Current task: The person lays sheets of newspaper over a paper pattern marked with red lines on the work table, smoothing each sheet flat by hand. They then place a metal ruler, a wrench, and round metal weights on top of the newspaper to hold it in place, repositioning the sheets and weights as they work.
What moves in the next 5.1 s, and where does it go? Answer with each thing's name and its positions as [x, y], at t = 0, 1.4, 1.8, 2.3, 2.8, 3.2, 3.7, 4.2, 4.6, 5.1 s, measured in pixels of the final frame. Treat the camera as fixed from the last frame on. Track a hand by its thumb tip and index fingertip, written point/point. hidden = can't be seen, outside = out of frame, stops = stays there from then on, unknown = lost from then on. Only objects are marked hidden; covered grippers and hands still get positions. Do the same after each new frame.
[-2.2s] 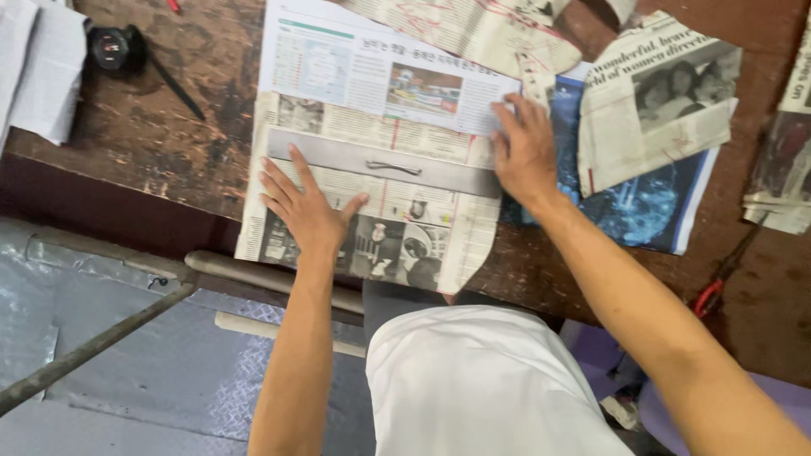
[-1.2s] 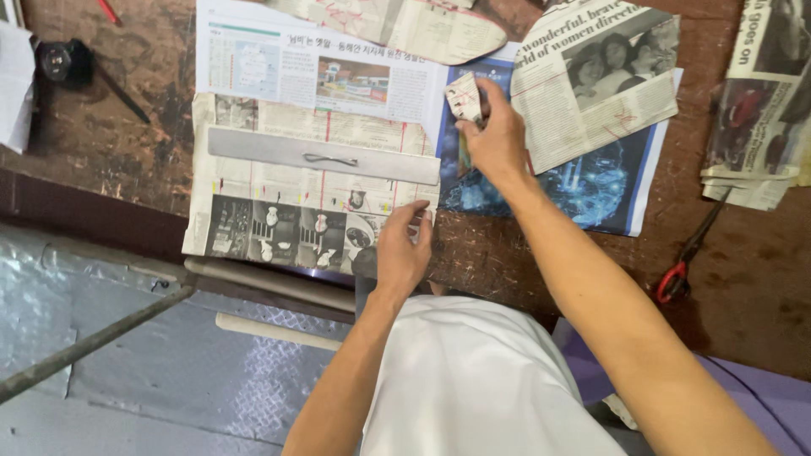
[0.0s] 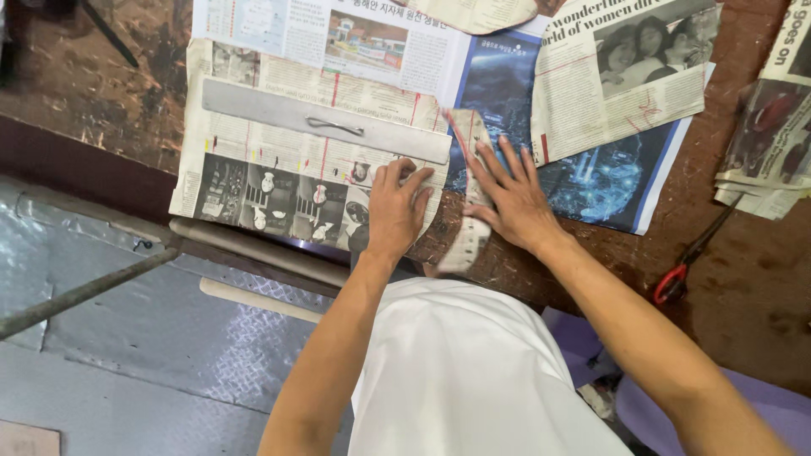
narrow curved newspaper pattern strip: [476, 187] [448, 187] [449, 190] [449, 184] stops
left hand: [429, 191]/[430, 171] [442, 195]/[433, 171] [441, 192]/[433, 169] [441, 192]/[433, 167] [441, 192]/[432, 166] [440, 193]/[428, 164] [439, 194]/[418, 123] stops
right hand: [464, 216]/[469, 155] [434, 224]/[451, 150] [454, 180]/[450, 143] [451, 178]/[453, 132] [450, 177]/[449, 132] [447, 163]/[449, 125] [452, 159]/[449, 122] [454, 163]/[445, 128] [449, 163]/[443, 124] [453, 167]/[452, 117]

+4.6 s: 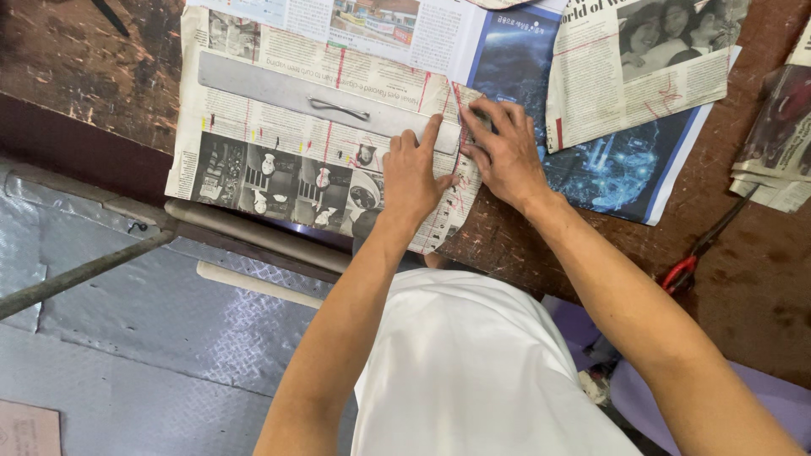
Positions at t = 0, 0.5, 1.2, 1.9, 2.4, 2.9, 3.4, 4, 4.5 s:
left hand: [455, 183]/[436, 113] [454, 179]/[438, 110] [453, 184]/[440, 112] [457, 158]/[437, 112] [452, 157]/[437, 113] [448, 158]/[443, 113] [441, 175]/[446, 115] stops
right hand: [465, 153]/[460, 111] [468, 157]/[470, 103] [464, 193]/[476, 135] [459, 181]/[467, 127] stops

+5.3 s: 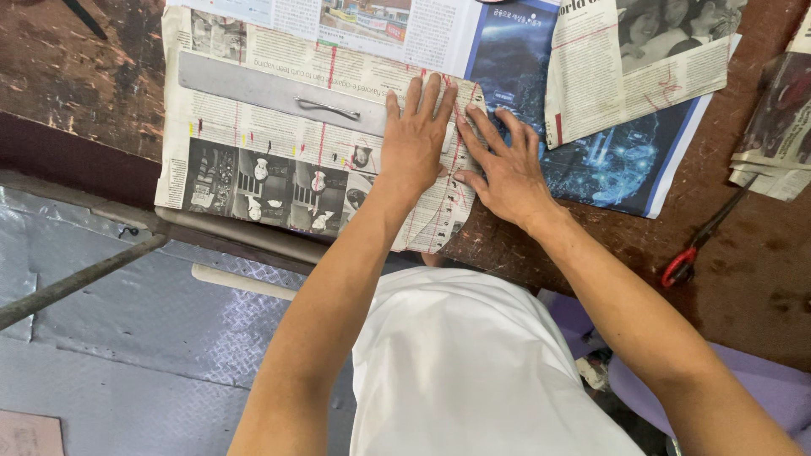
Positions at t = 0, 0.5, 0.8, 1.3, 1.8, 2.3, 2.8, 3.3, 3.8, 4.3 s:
large rounded newspaper pattern piece with crossword: [640, 58] [640, 58] [640, 58] [640, 58] [640, 58] [662, 35] [635, 109] [568, 188] [574, 195] [549, 244]
left hand: [442, 170]/[451, 84] [443, 172]/[452, 84] [442, 174]/[452, 85] [451, 178]/[451, 85] [454, 174]/[451, 85] [458, 176]/[455, 84] [454, 175]/[448, 83] [437, 169]/[450, 84] [446, 176]/[455, 89] [451, 177]/[449, 87]
right hand: [458, 180]/[461, 124] [458, 180]/[462, 124] [457, 187]/[463, 125] [456, 189]/[461, 124] [457, 188]/[462, 122] [525, 106]/[587, 45] [674, 154]/[687, 122] [626, 208]/[656, 168] [661, 207]/[672, 178] [628, 291]/[636, 276]

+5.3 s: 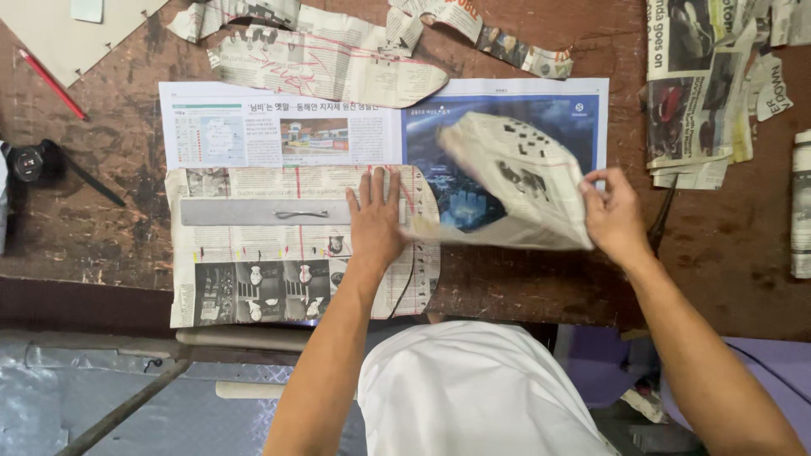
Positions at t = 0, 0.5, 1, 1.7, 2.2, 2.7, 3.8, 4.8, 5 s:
large rounded newspaper pattern piece with crossword: [522, 184] [509, 197] [511, 210] [510, 210] [511, 211] [510, 209] [510, 211] [510, 216] [510, 220]
left hand: [420, 237]/[392, 171] [416, 235]/[394, 169] [419, 232]/[394, 165] [421, 232]/[398, 166] [423, 233]/[429, 176] [423, 233]/[427, 176] [423, 234]/[426, 177] [418, 230]/[419, 163] [420, 232]/[420, 163]
right hand: [587, 190]/[588, 183] [593, 182]/[580, 170] [532, 193]/[535, 166] [451, 233]/[451, 192] [451, 234]/[451, 195] [449, 236]/[446, 197] [448, 239]/[436, 210] stops

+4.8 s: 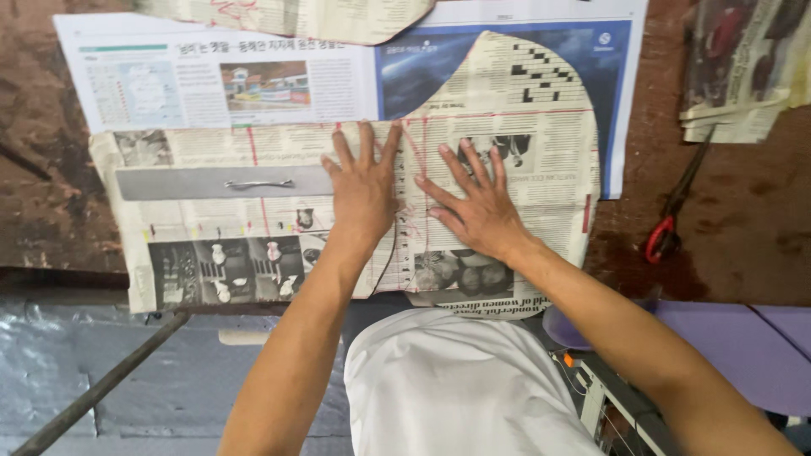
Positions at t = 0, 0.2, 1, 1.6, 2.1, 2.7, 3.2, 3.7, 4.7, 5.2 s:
large rounded newspaper pattern piece with crossword: [507, 184] [506, 187] [504, 185] [487, 198] stops
short flat metal plate weight: hidden hidden outside outside outside outside [406, 96] [454, 142] [480, 149] [480, 149]
left hand: [398, 204]/[395, 123] [399, 206]/[396, 123] [419, 158]/[393, 117] [380, 133]/[366, 111] [325, 105]/[311, 88] [347, 137]/[331, 101] [399, 161]/[373, 121] [410, 166]/[383, 122] [409, 176]/[389, 134] [410, 178]/[389, 136]
right hand: [432, 215]/[417, 181] [433, 215]/[418, 181] [432, 212]/[417, 177] [238, 27]/outside outside outside [416, 99]/[401, 62] [434, 155]/[411, 130] [552, 254]/[579, 206] [547, 256]/[563, 213]

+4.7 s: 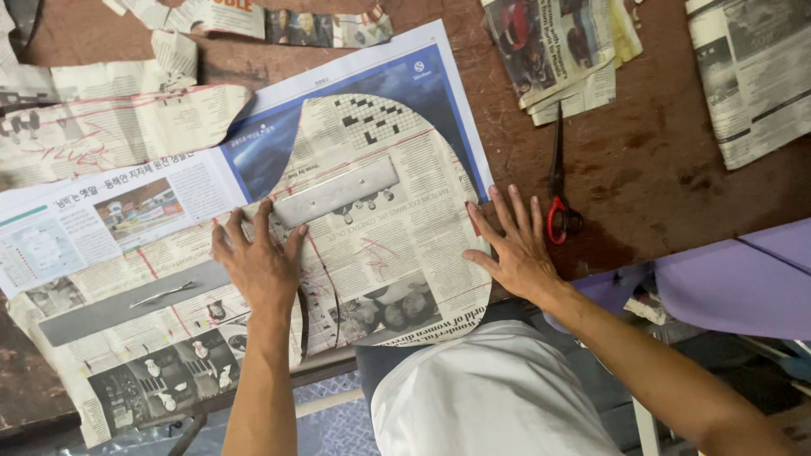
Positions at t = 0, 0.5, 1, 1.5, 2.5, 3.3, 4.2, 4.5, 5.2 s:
left hand: [304, 230]/[268, 202] [305, 232]/[269, 203] [305, 231]/[269, 202] [306, 231]/[269, 203] [372, 157]/[346, 133] [420, 190]/[414, 155] [455, 213]/[438, 182] [459, 216]/[438, 182] [445, 246]/[415, 203]
right hand: [466, 257]/[471, 205] [467, 260]/[464, 215] [469, 260]/[468, 214] [468, 261]/[467, 215] [467, 259]/[466, 211] [467, 259]/[470, 207] [465, 258]/[469, 209] [462, 248]/[466, 204] [465, 234]/[463, 195]

